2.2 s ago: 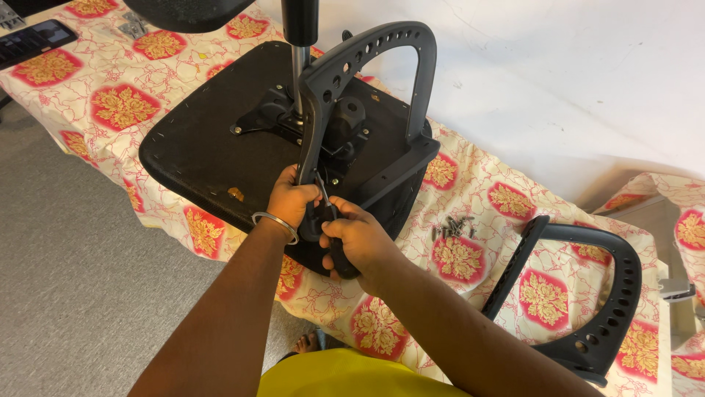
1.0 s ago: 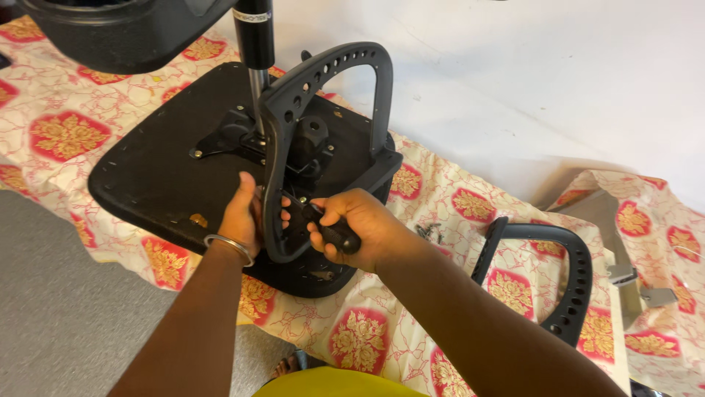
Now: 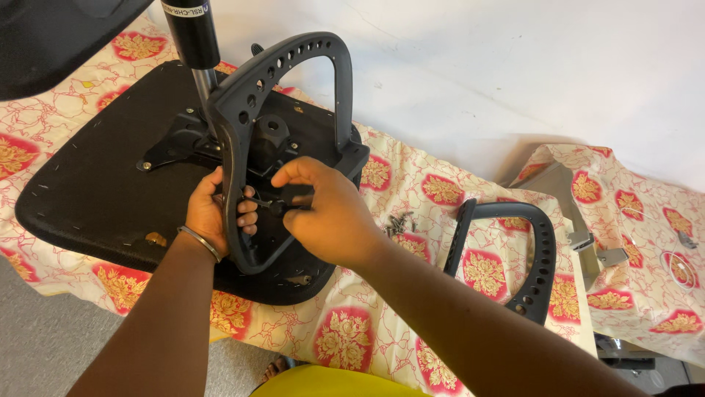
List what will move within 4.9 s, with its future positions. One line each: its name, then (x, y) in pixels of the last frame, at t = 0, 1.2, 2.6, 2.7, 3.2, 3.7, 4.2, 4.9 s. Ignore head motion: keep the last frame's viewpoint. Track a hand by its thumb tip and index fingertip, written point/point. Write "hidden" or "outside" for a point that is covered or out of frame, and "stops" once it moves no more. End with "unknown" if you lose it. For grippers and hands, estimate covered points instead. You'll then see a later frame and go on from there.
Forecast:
black-handled screwdriver: (282, 206) (273, 211) (274, 219) (274, 223) (281, 215) (281, 220) (279, 221) (284, 216)
left hand: (216, 164)/(244, 195) (214, 164)/(242, 197) (214, 161)/(237, 191) (214, 162)/(233, 190) (218, 162)/(234, 191) (215, 161)/(230, 192) (220, 167)/(237, 195) (228, 172)/(237, 195)
right hand: (290, 216)/(277, 184) (286, 245)/(262, 230) (292, 266)/(284, 225) (296, 270)/(280, 221) (302, 246)/(281, 213) (293, 245)/(284, 211) (292, 246)/(278, 215) (311, 247)/(289, 214)

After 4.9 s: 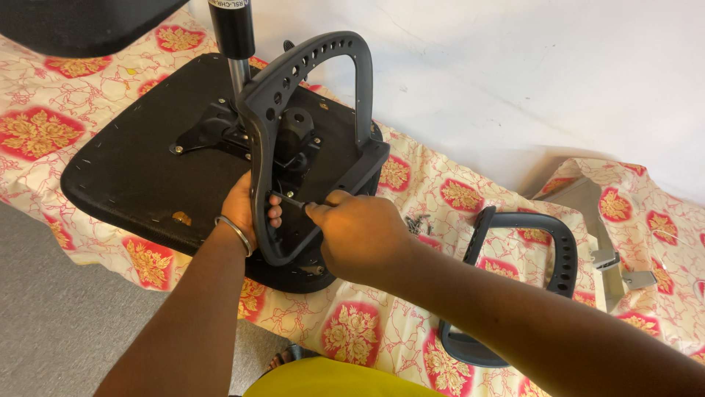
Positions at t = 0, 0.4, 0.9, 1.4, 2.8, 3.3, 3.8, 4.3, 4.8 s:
left hand: (257, 164)/(264, 186) (255, 168)/(264, 189) (255, 168)/(270, 188) (245, 186)/(273, 195) (278, 221)/(280, 209) stops
right hand: (333, 240)/(314, 206) (327, 224)/(314, 207) (341, 247)/(309, 215) (336, 219)/(329, 192) (331, 241)/(313, 213) (327, 246)/(311, 211) (330, 254)/(309, 216) (325, 235)/(314, 201) (318, 252)/(309, 219)

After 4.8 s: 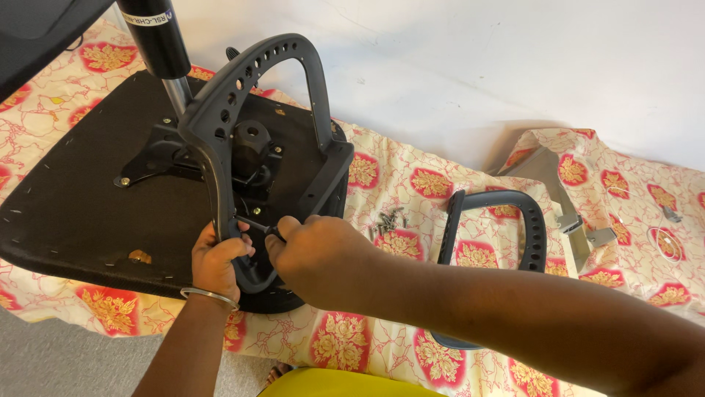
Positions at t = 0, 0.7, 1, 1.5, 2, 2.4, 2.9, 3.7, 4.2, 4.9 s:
right hand: (290, 272)/(275, 238) (301, 251)/(275, 216) (302, 256)/(278, 232) (304, 241)/(292, 219) (300, 259)/(279, 233) (305, 253)/(278, 217) (294, 257)/(275, 233) (297, 280)/(280, 231) (309, 253)/(282, 215) (303, 255)/(285, 227)

